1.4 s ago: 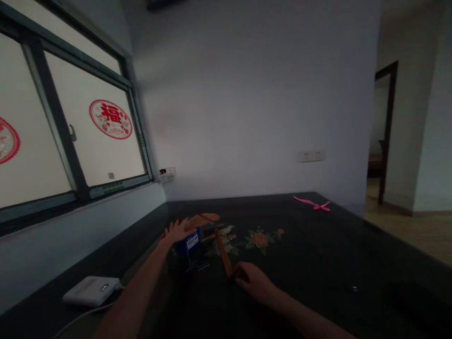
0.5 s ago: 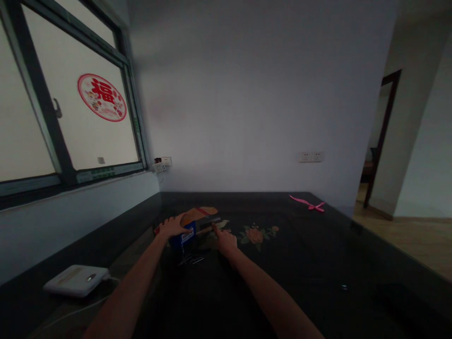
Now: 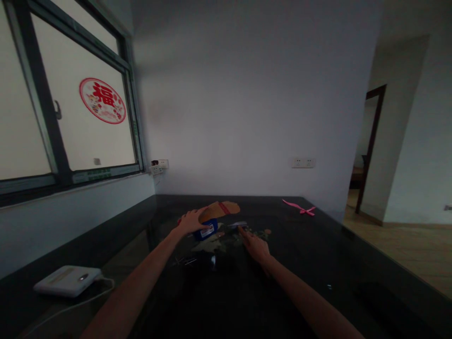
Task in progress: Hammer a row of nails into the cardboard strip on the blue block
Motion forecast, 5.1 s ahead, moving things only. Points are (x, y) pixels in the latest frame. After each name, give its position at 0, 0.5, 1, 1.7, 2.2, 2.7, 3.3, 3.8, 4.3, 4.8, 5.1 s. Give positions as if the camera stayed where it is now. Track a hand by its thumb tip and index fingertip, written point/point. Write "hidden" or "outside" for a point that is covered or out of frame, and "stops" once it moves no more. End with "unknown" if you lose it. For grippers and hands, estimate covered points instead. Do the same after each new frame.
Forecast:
wooden-handled hammer: (244, 236) (285, 249) (291, 261) (286, 270) stops
blue block: (206, 230) (233, 254) (235, 259) stops
brown cardboard strip with red stripes: (214, 210) (246, 236) (248, 239) (244, 239) stops
bunch of steel nails: (186, 261) hidden hidden hidden hidden hidden hidden (236, 287) (239, 294) stops
left hand: (213, 229)/(210, 209) (237, 257)/(238, 226) (240, 261)/(240, 227) (190, 264)/(194, 253) (196, 277)/(204, 261) (219, 307)/(230, 283) (252, 320)/(267, 298) (244, 299)/(251, 282) (235, 291)/(242, 284) (217, 261)/(218, 258) (219, 260)/(218, 250)
right hand: (247, 241)/(241, 227) (281, 251)/(276, 248) (286, 260)/(282, 257) (285, 268)/(281, 259) (284, 270)/(281, 259) (284, 270)/(281, 259) (283, 270)/(281, 260) (282, 273)/(279, 260) (273, 278)/(269, 267) (250, 271)/(249, 253) (249, 272)/(248, 253)

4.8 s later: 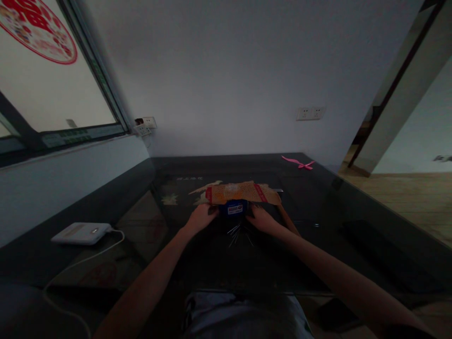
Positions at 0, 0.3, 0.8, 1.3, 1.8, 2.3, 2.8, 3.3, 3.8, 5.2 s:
left hand: (218, 212)/(219, 210) (220, 211)/(219, 203) (221, 213)/(224, 205) (222, 215)/(225, 205) (220, 215)/(223, 212) (228, 235)/(228, 230) (222, 229)/(224, 229) (229, 227)/(231, 225) (237, 224)/(239, 223) (233, 217)/(232, 217)
right hand: (249, 217)/(248, 204) (248, 218)/(247, 204) (252, 219)/(251, 207) (252, 219)/(252, 207) (253, 221)/(252, 207) (254, 223)/(252, 219) (251, 221)/(248, 219) (242, 226)/(237, 222) (242, 225)/(239, 226) (274, 231)/(271, 233)

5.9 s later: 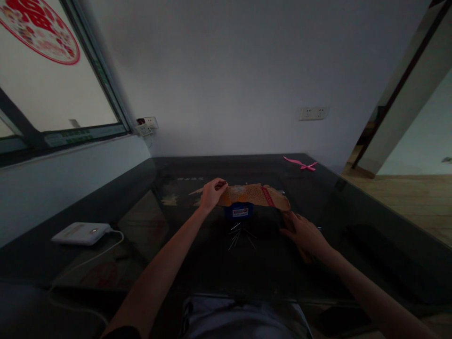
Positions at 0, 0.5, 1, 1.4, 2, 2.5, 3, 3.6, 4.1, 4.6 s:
wooden-handled hammer: (290, 222) (290, 222) (290, 222) (290, 222) (290, 222) (290, 222) (290, 222) (290, 222) (289, 221) (295, 215)
right hand: (282, 227)/(284, 216) (275, 207)/(277, 191) (274, 207)/(274, 195) (275, 207)/(276, 194) (277, 210)/(279, 193) (277, 210)/(277, 194) (277, 210)/(276, 195) (283, 219)/(286, 203) (292, 222)/(287, 208) (303, 219)/(294, 209)

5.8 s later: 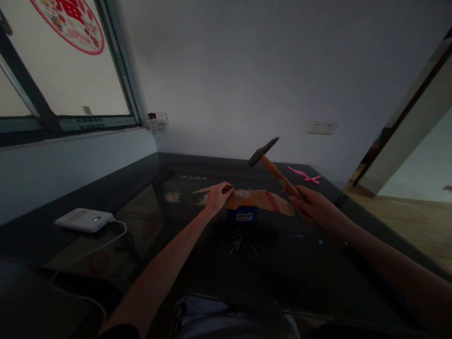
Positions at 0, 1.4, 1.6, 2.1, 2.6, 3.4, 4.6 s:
wooden-handled hammer: (281, 178) (256, 191) (260, 186) (258, 191) (258, 190) (258, 191) (298, 208)
left hand: (232, 190)/(233, 189) (233, 192)/(233, 192) (233, 191)/(233, 192) (232, 192)/(233, 192) (232, 192)/(232, 193) (232, 192)/(232, 193) (241, 228)/(237, 228)
right hand: (288, 199)/(286, 199) (268, 206)/(263, 204) (269, 204)/(266, 204) (268, 206)/(264, 204) (267, 205)/(262, 203) (267, 205)/(262, 203) (285, 220)/(287, 219)

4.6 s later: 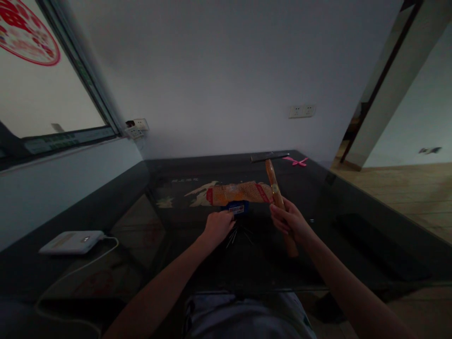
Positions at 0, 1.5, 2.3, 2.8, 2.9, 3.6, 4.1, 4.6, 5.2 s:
wooden-handled hammer: (277, 194) (277, 195) (274, 195) (261, 189) (257, 186) (254, 178) (253, 179) (255, 181) (278, 190)
left hand: (234, 221)/(231, 222) (224, 181)/(225, 180) (225, 185)/(226, 183) (225, 186)/(226, 184) (225, 186)/(225, 185) (225, 188)/(225, 186) (225, 188)/(225, 186) (222, 186)/(223, 183) (247, 225)/(251, 224)
right hand: (271, 206)/(274, 205) (271, 205)/(273, 204) (268, 208)/(270, 205) (258, 202)/(259, 200) (256, 199)/(258, 197) (256, 194)/(257, 192) (253, 193)/(256, 192) (255, 194)/(257, 193) (271, 201)/(273, 199)

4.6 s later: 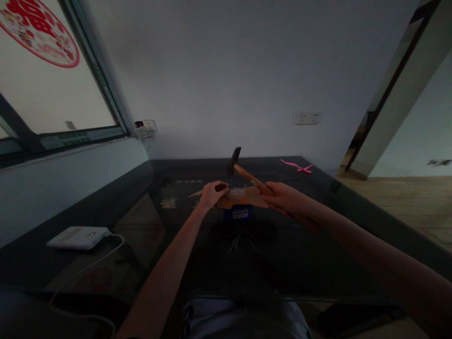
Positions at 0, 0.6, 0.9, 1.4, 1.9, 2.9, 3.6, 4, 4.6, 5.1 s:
wooden-handled hammer: (261, 186) (285, 196) (290, 197) (288, 198) (289, 198) (278, 197) (263, 183) (262, 190) (265, 187) (282, 198)
left hand: (227, 189)/(228, 186) (251, 230)/(255, 229) (250, 237)/(253, 237) (255, 245)/(255, 244) (236, 191)/(237, 189) (232, 188)/(233, 187) (232, 190)/(233, 188) (232, 190)/(233, 189) (232, 191)/(233, 189) (226, 185)/(228, 180)
right hand: (261, 199)/(263, 198) (277, 207)/(279, 204) (282, 206)/(284, 204) (280, 207)/(282, 204) (281, 206)/(283, 204) (271, 207)/(272, 204) (266, 199)/(268, 198) (266, 203)/(267, 201) (265, 203)/(267, 200) (275, 208)/(276, 207)

